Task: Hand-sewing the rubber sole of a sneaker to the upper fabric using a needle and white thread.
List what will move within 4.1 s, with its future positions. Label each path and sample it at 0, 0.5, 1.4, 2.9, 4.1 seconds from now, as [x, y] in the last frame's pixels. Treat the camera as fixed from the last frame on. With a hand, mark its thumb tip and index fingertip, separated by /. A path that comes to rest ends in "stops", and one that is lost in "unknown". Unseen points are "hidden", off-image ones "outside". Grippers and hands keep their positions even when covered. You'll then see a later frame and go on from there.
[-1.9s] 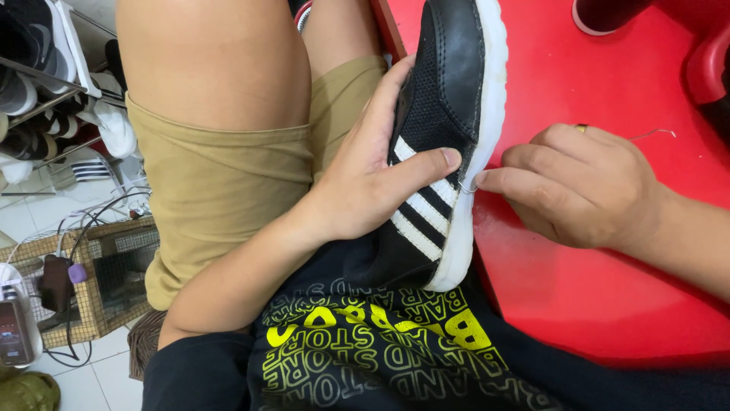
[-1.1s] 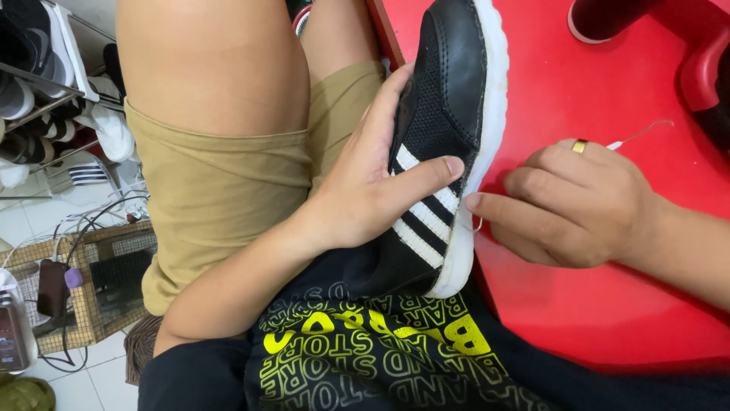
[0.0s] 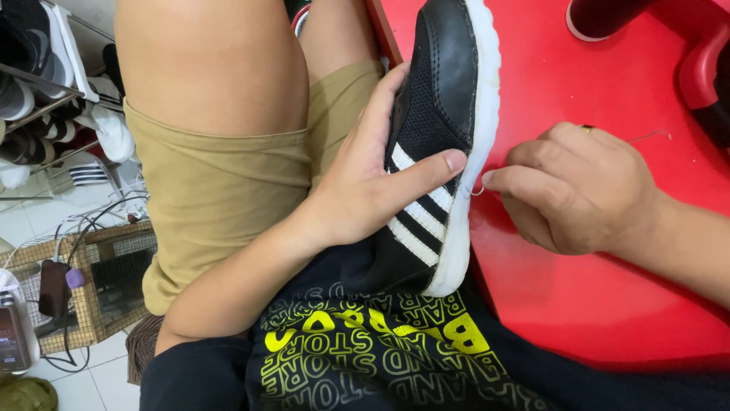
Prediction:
double-ended metal hook needle: [480, 190] [472, 191] [480, 184] [476, 173] [472, 169]
left hand: [454, 160]/[418, 64] [455, 158]/[418, 63] [452, 155]/[418, 65] [470, 189]/[423, 63] [448, 138]/[429, 69]

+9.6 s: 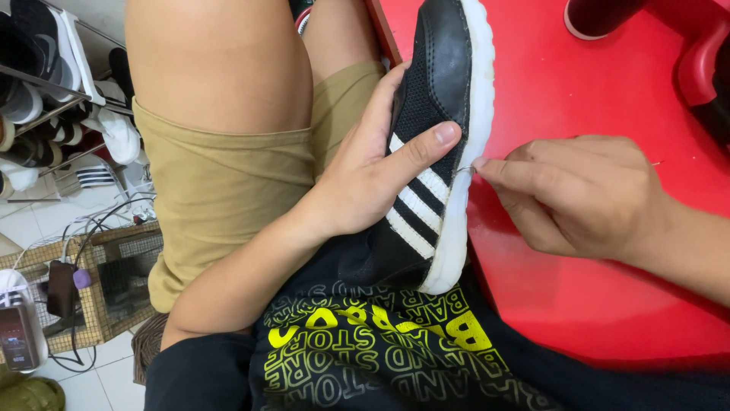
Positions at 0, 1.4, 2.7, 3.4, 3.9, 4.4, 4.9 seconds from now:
right hand: [506, 169]/[488, 167] [496, 175]/[491, 172] [495, 180]/[485, 173] [497, 169]/[495, 169] [505, 167]/[491, 165] stops

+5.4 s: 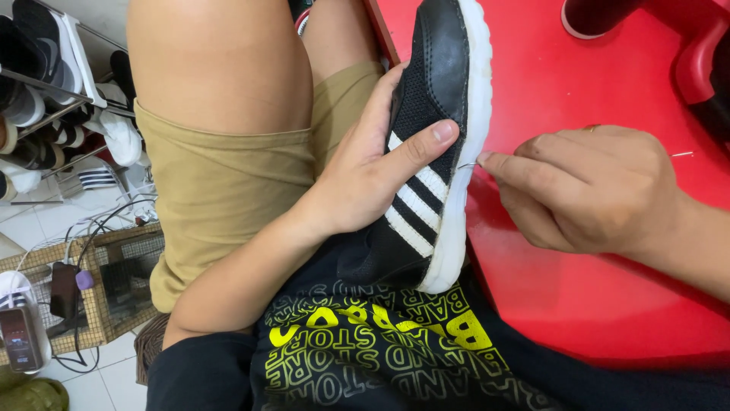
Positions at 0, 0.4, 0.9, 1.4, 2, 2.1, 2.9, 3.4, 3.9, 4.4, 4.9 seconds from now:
double-ended metal hook needle: [472, 164] [472, 166] [470, 172] [469, 171] [470, 174] [469, 181] [476, 165] [474, 169] [483, 149] [476, 229] [476, 235]
right hand: [503, 169]/[495, 157] [498, 167]/[499, 153] [500, 167]/[489, 154] [499, 164]/[486, 156] [502, 167]/[486, 159] [499, 171]/[485, 158] [509, 150]/[499, 146] [506, 157]/[493, 153] [510, 145]/[504, 132] [472, 211]/[456, 178] [477, 214]/[463, 191]

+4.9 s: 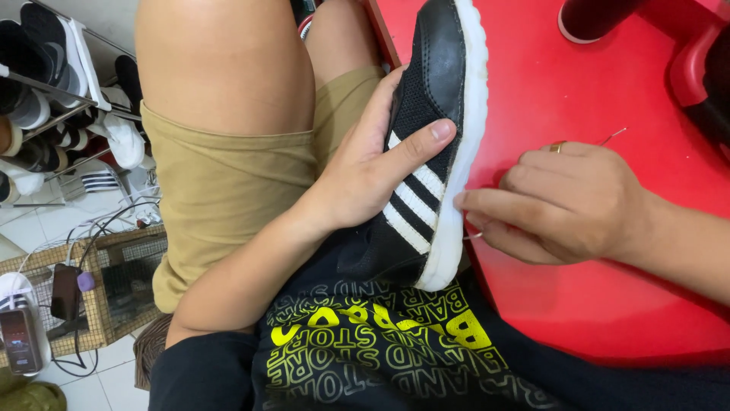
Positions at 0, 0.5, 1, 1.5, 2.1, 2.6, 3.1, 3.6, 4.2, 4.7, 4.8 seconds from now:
double-ended metal hook needle: [476, 235] [473, 216] [456, 185] [456, 185] [460, 180] [459, 172] [458, 175] [458, 178] [458, 174] [459, 171] [463, 162]
left hand: [442, 127]/[435, 73] [447, 151]/[445, 74] [429, 152]/[441, 83] stops
right hand: [476, 215]/[463, 192] [490, 207]/[491, 189] [490, 177]/[475, 167] [495, 172]/[474, 164] [497, 170]/[480, 163] [495, 161]/[479, 155] [499, 166]/[477, 158] [496, 164]/[474, 160] [503, 163]/[480, 157] [497, 160]/[479, 155] [500, 159]/[482, 149]

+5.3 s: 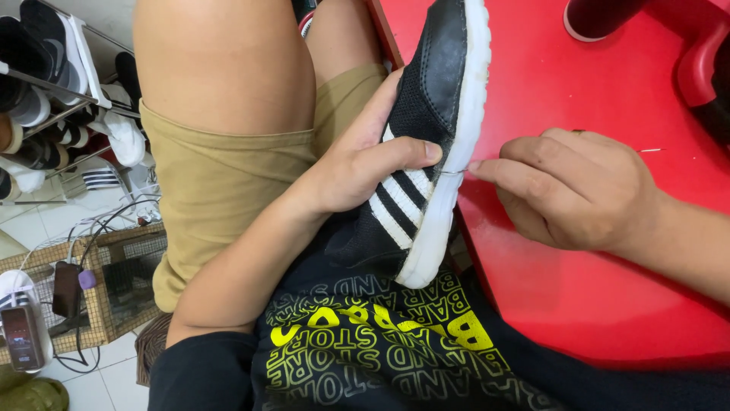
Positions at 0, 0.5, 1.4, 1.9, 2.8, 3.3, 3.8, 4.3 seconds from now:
double-ended metal hook needle: [462, 171] [460, 173] [463, 171] [462, 175] [459, 181] [460, 180] [460, 219] [461, 210]
left hand: [431, 147]/[442, 75] [432, 147]/[441, 74] [432, 147]/[442, 79] [431, 146]/[441, 76] [431, 147]/[442, 75] [434, 147]/[442, 74] [457, 173]/[406, 40] [437, 138]/[403, 38]
right hand: [499, 170]/[479, 161] [496, 172]/[476, 161] [501, 157]/[484, 154] [502, 162]/[482, 156] [495, 174]/[478, 161] [495, 173]/[477, 164] [475, 204]/[452, 191] [477, 188]/[450, 178]

